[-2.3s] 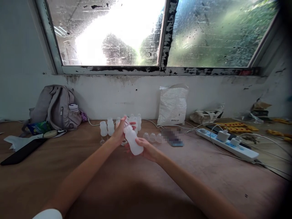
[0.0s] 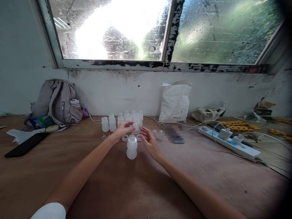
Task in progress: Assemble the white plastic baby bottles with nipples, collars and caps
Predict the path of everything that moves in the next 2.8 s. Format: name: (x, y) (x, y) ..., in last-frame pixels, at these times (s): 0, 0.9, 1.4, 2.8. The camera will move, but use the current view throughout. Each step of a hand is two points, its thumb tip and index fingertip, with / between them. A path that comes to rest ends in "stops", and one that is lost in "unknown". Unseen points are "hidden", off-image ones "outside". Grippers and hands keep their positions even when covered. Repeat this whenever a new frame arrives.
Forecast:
white plastic baby bottle: (132, 148) (132, 148) (133, 147) (141, 150)
clear plastic bottle cap: (136, 128) (149, 137) (148, 136) (146, 136)
left hand: (135, 128)/(135, 123) (134, 127)/(138, 125) (131, 152)/(139, 145) (144, 150)/(149, 148)
right hand: (141, 135)/(142, 128) (149, 141)/(151, 136) (147, 132)/(147, 130) (145, 135)/(145, 141)

